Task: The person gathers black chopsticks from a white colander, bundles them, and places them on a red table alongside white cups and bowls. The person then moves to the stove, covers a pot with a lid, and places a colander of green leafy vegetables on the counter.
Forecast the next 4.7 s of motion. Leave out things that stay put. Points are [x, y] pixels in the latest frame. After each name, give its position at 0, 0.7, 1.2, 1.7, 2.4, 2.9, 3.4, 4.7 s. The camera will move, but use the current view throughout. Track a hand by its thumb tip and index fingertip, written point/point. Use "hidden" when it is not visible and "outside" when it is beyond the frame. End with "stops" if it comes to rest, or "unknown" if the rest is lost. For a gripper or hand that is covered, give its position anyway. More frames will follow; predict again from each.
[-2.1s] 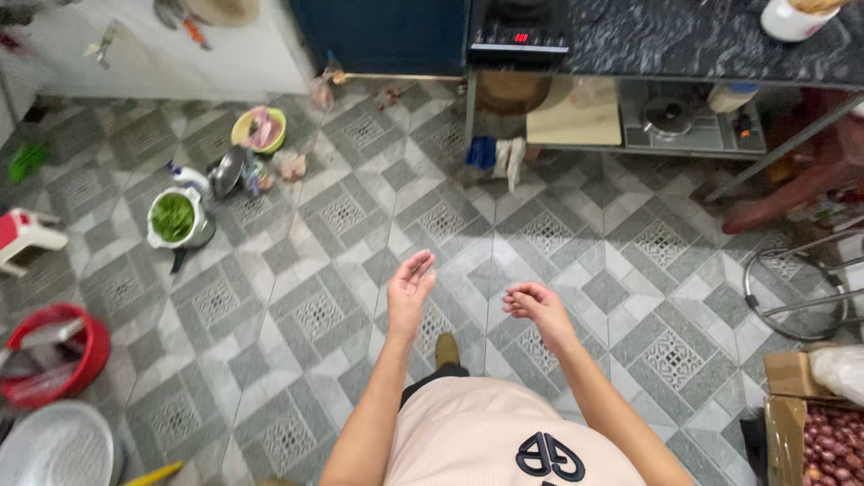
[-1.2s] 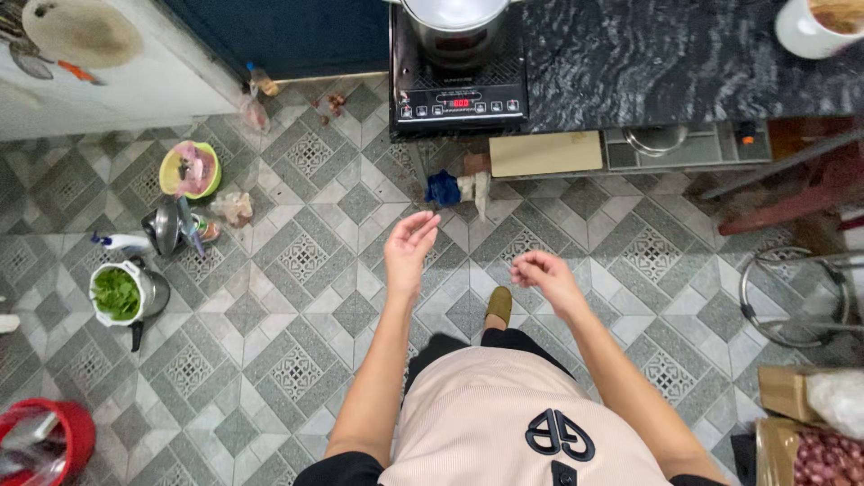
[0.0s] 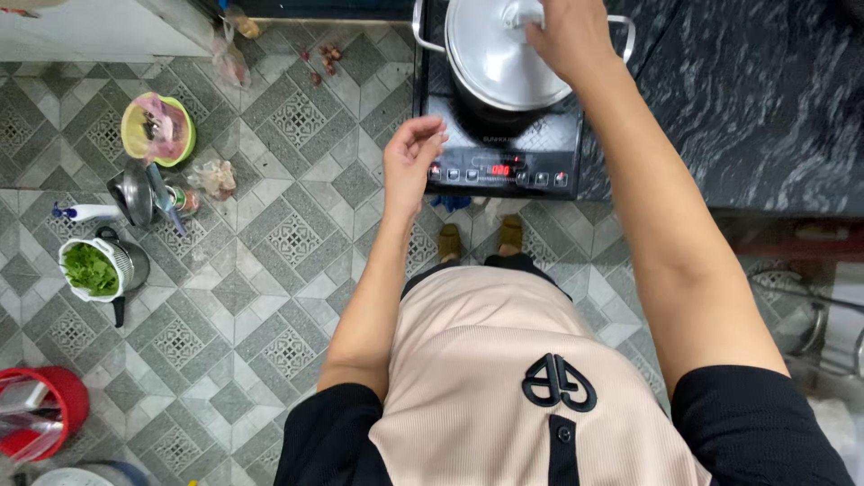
aluminium pot lid: [513, 40] [516, 31] outside outside [517, 31] [514, 31] [512, 44] hidden
left hand: [438, 137]/[437, 121] [439, 124]/[435, 105] [433, 123]/[428, 103] [426, 122]/[423, 101] [425, 126]/[422, 108] [422, 138]/[416, 119] [381, 218]/[363, 201] outside
right hand: [532, 29]/[533, 5] [531, 33]/[536, 17] outside outside [530, 37]/[538, 21] [529, 33]/[535, 13] [438, 207]/[431, 199] [248, 419]/[248, 419]

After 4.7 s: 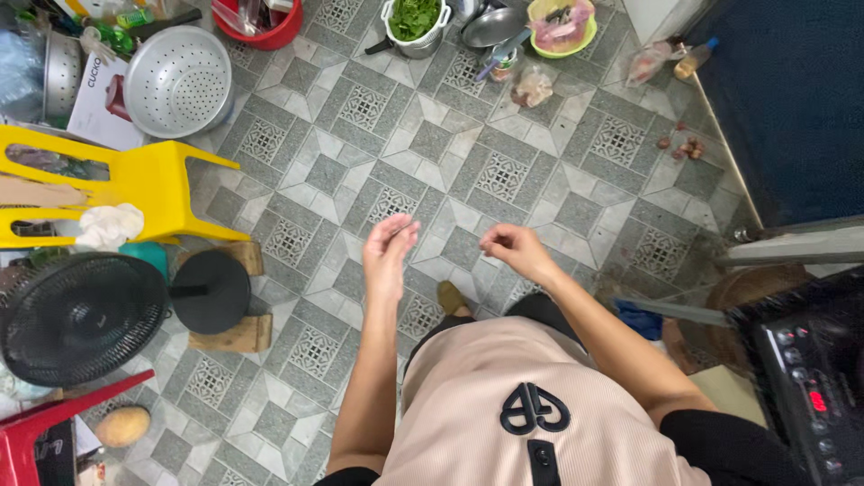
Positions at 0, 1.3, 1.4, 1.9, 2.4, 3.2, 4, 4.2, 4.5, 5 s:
white colander of leafy greens: [414, 16] [414, 16] [414, 16] [414, 16] [414, 16] [413, 28] [418, 3] [427, 5] [441, 56] [479, 240]
metal pot with black handle: [416, 46] [416, 46] [416, 46] [416, 46] [416, 46] [413, 44] [415, 22] [423, 25] [437, 71] [473, 238]
left hand: [406, 230]/[403, 216] outside outside outside [377, 2]/[370, 20] [386, 34]/[382, 48] outside outside [415, 5]/[422, 15] [472, 174]/[476, 174]
right hand: [487, 246]/[484, 245] [400, 3]/[395, 5] outside [418, 2]/[419, 4] outside/[454, 7] [439, 6]/[450, 14] [459, 3]/[470, 21] [479, 19]/[479, 34] [482, 98]/[483, 98] [502, 322]/[503, 307]

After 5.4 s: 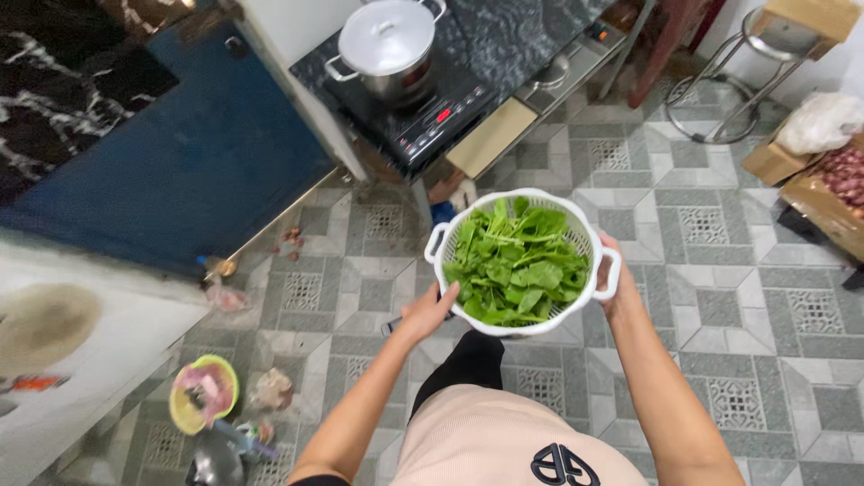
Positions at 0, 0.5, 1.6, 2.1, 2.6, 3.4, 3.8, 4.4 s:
white colander of leafy greens: [520, 262] [573, 58] outside outside outside stops
metal pot with black handle: [514, 277] [565, 78] outside outside outside outside stops
left hand: [455, 288]/[444, 285] [510, 92]/[493, 103] outside/[501, 18] outside outside outside outside outside
right hand: [601, 232]/[574, 232] [636, 30]/[615, 30] outside outside outside outside outside outside

